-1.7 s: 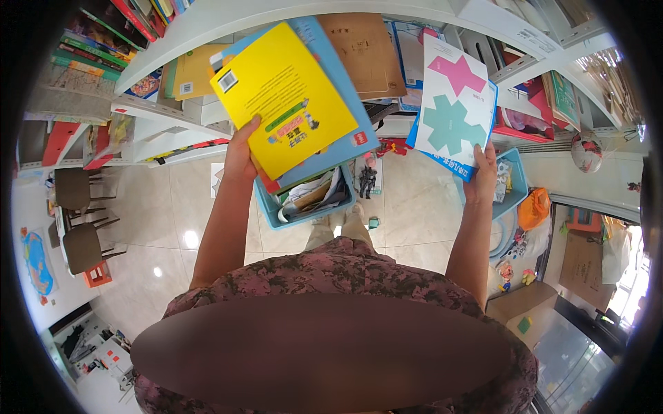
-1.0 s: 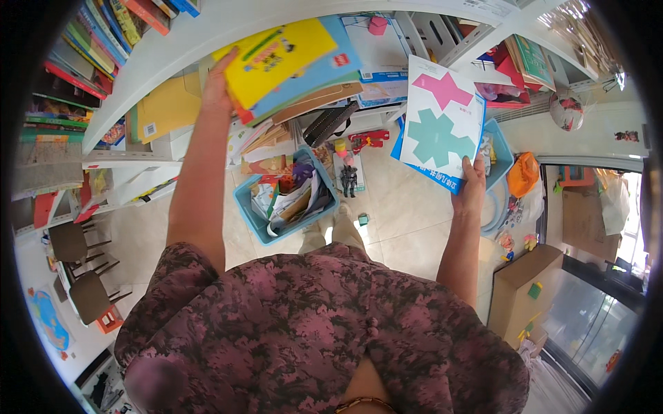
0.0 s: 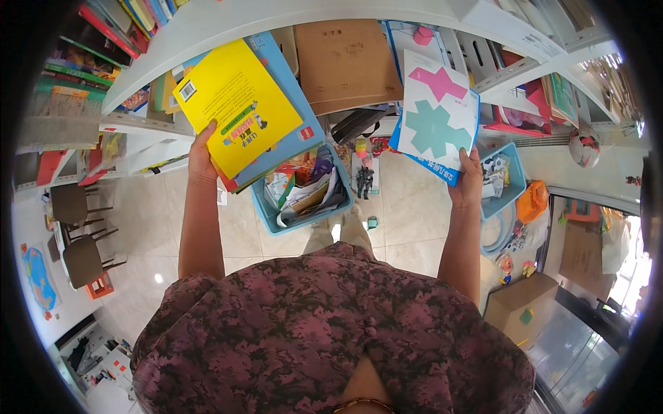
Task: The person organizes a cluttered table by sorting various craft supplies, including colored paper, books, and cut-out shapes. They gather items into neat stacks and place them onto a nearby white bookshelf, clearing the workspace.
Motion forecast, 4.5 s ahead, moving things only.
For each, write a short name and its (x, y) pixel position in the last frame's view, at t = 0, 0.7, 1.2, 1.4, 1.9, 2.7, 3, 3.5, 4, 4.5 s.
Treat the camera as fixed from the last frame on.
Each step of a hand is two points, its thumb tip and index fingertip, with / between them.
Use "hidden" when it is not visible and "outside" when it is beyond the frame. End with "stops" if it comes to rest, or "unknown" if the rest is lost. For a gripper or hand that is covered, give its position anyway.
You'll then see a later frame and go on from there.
stack of books with yellow top cover: (245, 110) (247, 122) (248, 128) (247, 129) (247, 129) (251, 133) (253, 125) (258, 140) (254, 147) (265, 167)
blue booklet with pink and teal shape sheet: (437, 114) (364, 53) (374, 56) (413, 63) (398, 52) (402, 60) (397, 73) (354, 105) (282, 129) (276, 154)
left hand: (215, 121)/(225, 110) (219, 140)/(225, 131) (225, 144)/(228, 135) (226, 146)/(228, 136) (226, 145)/(229, 135) (229, 150)/(233, 137) (232, 143)/(234, 130) (242, 155)/(245, 142) (239, 155)/(245, 146) (247, 173)/(254, 162)
right hand: (463, 150)/(463, 135) (385, 64)/(396, 66) (395, 63)/(397, 65) (431, 75)/(435, 72) (418, 65)/(420, 59) (419, 77)/(421, 71) (414, 102)/(416, 92) (379, 135)/(380, 120) (313, 150)/(314, 132) (309, 166)/(325, 145)

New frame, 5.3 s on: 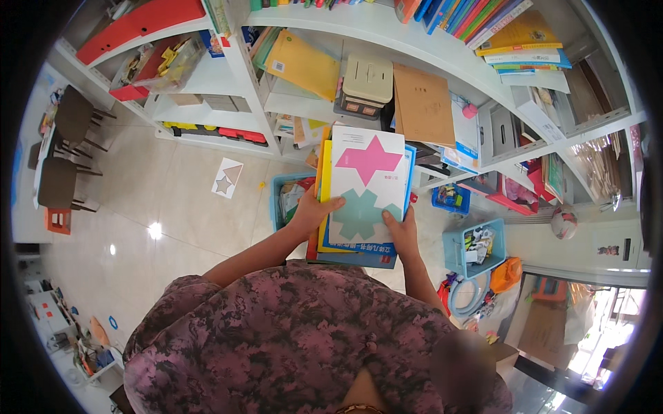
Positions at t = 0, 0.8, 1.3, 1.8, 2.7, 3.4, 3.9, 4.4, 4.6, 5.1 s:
stack of books with yellow top cover: (352, 200) (361, 189) (374, 184) (345, 163) (284, 82) (283, 70) (293, 63) (298, 74) stops
blue booklet with pink and teal shape sheet: (366, 189) (368, 178) (384, 174) (356, 151) (293, 72) (292, 57) (300, 51) (304, 62) stops
left hand: (342, 202)/(337, 189) (340, 192)/(338, 188) (357, 188)/(354, 180) (336, 177)/(330, 166) (294, 92)/(277, 89) (296, 69)/(279, 67) (306, 60)/(292, 59) (306, 74)/(293, 76) stops
right hand: (385, 214)/(395, 202) (392, 203)/(398, 185) (406, 199)/(411, 182) (393, 182)/(395, 164) (403, 209)/(400, 204) (403, 213)/(400, 209) (400, 217)/(398, 213) (399, 221)/(396, 218) (398, 222)/(395, 218) (405, 234)/(403, 232)

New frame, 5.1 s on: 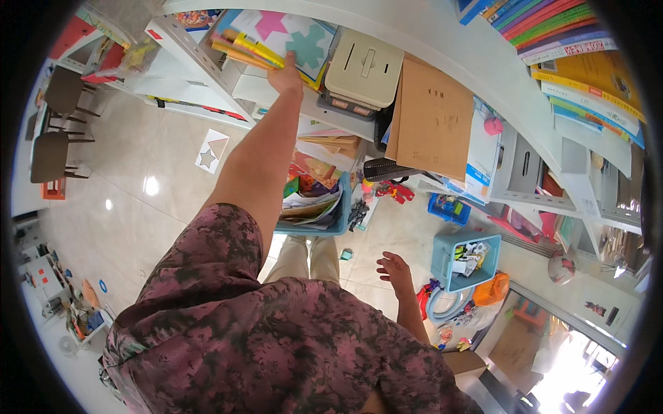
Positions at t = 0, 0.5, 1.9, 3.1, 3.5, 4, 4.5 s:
stack of books with yellow top cover: (278, 52) (275, 47) (214, 412) hidden hidden hidden hidden
blue booklet with pink and teal shape sheet: (288, 37) (290, 33) outside hidden hidden hidden hidden
white sheet with purple shape: hidden hidden outside (232, 412) outside outside outside
left hand: (290, 50)/(279, 54) (300, 59)/(287, 71) (205, 387)/(212, 374) outside/(255, 405) outside/(247, 411) outside/(270, 413) outside/(281, 410)
right hand: (383, 259)/(382, 253) (374, 251)/(374, 245) outside (223, 400)/(224, 397) (211, 400)/(216, 395) (201, 367)/(188, 359) (185, 381)/(183, 379)

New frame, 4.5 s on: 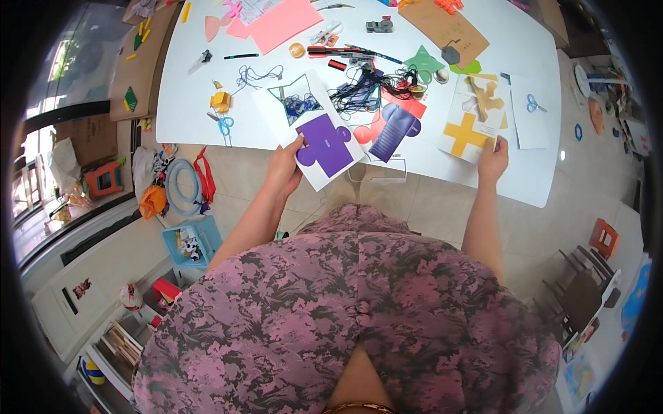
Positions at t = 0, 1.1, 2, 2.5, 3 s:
white sheet with purple shape: (314, 130) (339, 140) (334, 148) (282, 152) (281, 136)
white sheet with yellow cross: (474, 119) (360, 131) (340, 141) (291, 144) (283, 133)
left hand: (302, 138)/(308, 134) (314, 120)/(339, 124) (315, 154)/(326, 145) (268, 154)/(274, 135) (264, 141)/(267, 125)
right hand: (489, 141)/(492, 139) (400, 143)/(398, 133) (369, 154)/(367, 143) (323, 147)/(320, 139) (408, 135)/(406, 133)

